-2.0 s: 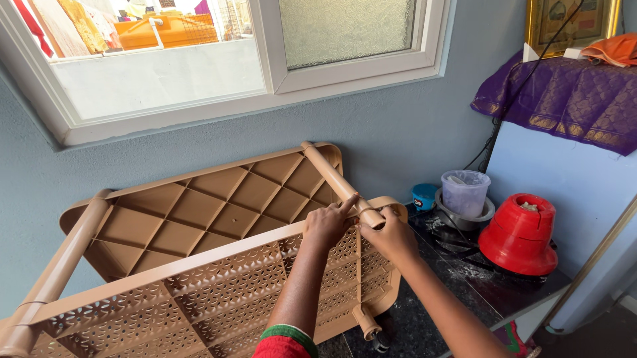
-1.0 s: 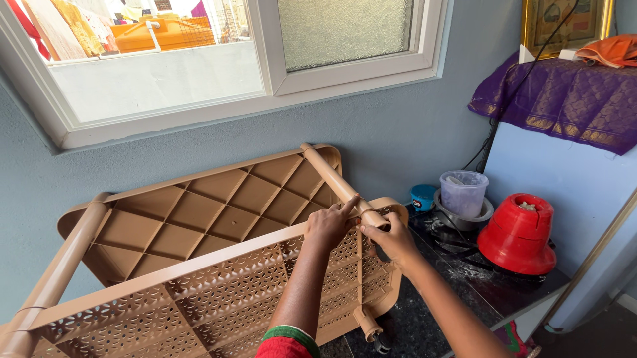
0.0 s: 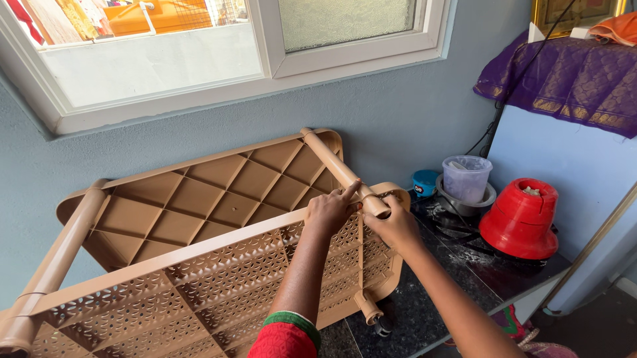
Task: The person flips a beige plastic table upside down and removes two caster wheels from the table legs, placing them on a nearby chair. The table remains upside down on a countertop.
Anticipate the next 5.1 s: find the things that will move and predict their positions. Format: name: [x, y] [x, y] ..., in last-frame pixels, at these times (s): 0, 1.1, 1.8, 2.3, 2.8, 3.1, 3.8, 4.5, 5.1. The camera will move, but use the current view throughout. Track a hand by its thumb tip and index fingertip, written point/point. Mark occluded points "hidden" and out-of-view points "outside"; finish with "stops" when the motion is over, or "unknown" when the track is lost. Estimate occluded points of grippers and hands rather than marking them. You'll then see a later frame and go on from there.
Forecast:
black caster wheel with beige socket: [377, 207] [373, 214] [377, 219] [384, 224] [384, 243] [374, 250] [353, 265] [345, 313] outside
left hand: [359, 208]/[359, 180] [359, 207]/[358, 179] [358, 208]/[357, 179] [355, 206]/[356, 196] [350, 205]/[347, 195] [344, 226]/[340, 227] [320, 245]/[320, 244] [307, 296]/[313, 286] [337, 330]/[345, 315]
right hand: [365, 217]/[378, 206] [366, 224]/[384, 204] [365, 218]/[377, 207] [380, 217]/[391, 216] [389, 227]/[400, 230] [377, 237]/[389, 239] [393, 256]/[371, 261] [390, 303]/[372, 304] outside/[415, 348]

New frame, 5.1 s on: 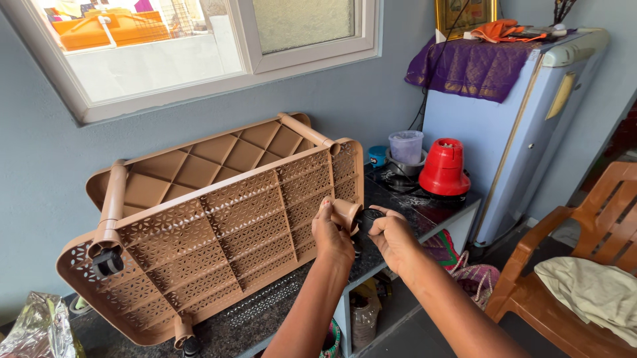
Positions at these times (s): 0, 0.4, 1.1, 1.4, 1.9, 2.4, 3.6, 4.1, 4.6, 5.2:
black caster wheel with beige socket: [353, 217] [403, 206] [519, 200] [556, 205] [598, 203] [611, 202] [602, 238] [562, 270] [547, 278] [570, 281]
left hand: [325, 203]/[328, 201] [371, 198]/[374, 195] [484, 195]/[482, 191] [520, 198]/[516, 193] [556, 195]/[553, 191] [584, 188]/[575, 185] [580, 230]/[577, 226] [549, 262]/[544, 259] [540, 280]/[529, 268] [563, 265]/[557, 247]
right hand: [374, 228]/[369, 206] [429, 212]/[423, 201] [548, 207]/[538, 199] [585, 212]/[574, 205] [632, 211]/[621, 205] [629, 213]/[623, 208] [618, 246]/[612, 241] [575, 280]/[576, 279] [565, 292]/[570, 284] [592, 279]/[598, 272]

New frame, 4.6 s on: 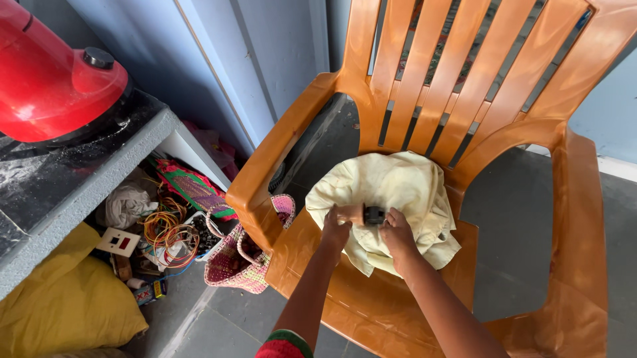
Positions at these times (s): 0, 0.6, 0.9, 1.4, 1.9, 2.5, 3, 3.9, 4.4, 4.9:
black caster wheel with beige socket: [360, 215] [370, 239] [370, 239] [370, 239] [370, 239] [370, 239] [370, 239] [370, 239] [370, 239] hidden
left hand: [349, 224]/[336, 205] [340, 230]/[326, 193] [332, 206]/[308, 148] [305, 242]/[243, 130] unknown
right hand: [383, 232]/[392, 210] [394, 236]/[405, 211] [388, 205]/[408, 168] [375, 195]/[430, 138] unknown

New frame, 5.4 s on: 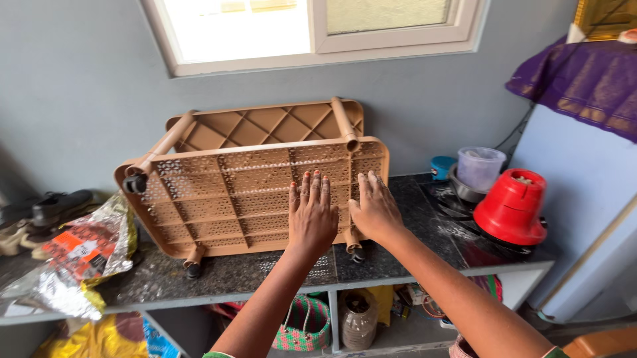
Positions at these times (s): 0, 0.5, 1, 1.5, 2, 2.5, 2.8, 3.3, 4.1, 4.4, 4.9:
black caster wheel with beige socket: [136, 178] [136, 178] [136, 178] [136, 178] [136, 178] [136, 178] [136, 178] [136, 178] [130, 156] [124, 156] [151, 168]
left hand: [335, 205]/[323, 174] [308, 193]/[291, 165] [287, 184]/[270, 158] [254, 182]/[237, 157] [193, 185]/[178, 158] [149, 196]/[137, 164] [139, 195]/[128, 164] [142, 190]/[143, 161] [147, 189]/[159, 161] [146, 188]/[160, 158] [153, 178]/[166, 155]
right hand: [351, 201]/[366, 173] [338, 189]/[339, 159] [322, 176]/[319, 147] [278, 178]/[279, 150] [220, 176]/[224, 151] [177, 181]/[192, 159] [156, 179]/[172, 160] [152, 170]/[159, 158] [142, 163]/[153, 163] [140, 165]/[150, 165] [163, 172]/[188, 172]

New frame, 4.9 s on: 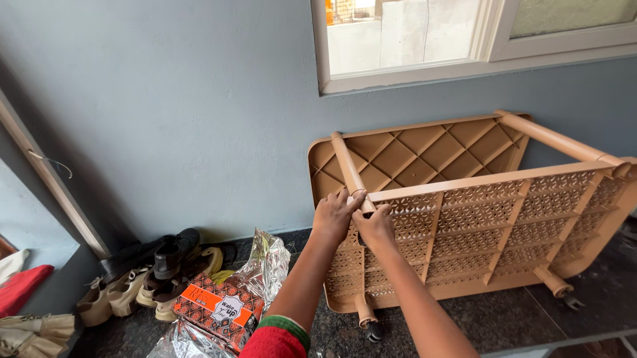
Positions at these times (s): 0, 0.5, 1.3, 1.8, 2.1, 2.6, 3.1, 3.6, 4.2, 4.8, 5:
left hand: [344, 220]/[365, 190] [348, 228]/[373, 189] [356, 217]/[371, 193] [348, 226]/[370, 191] [346, 224]/[370, 191] [350, 223]/[370, 191] [349, 224]/[370, 191] [357, 210]/[368, 193] [359, 201]/[363, 188] stops
right hand: [356, 212]/[381, 210] [358, 213]/[386, 205] [361, 206]/[378, 213] [358, 214]/[377, 213] [355, 210]/[379, 212] [355, 217]/[380, 214] [356, 219]/[381, 210] [355, 220]/[378, 209] stops

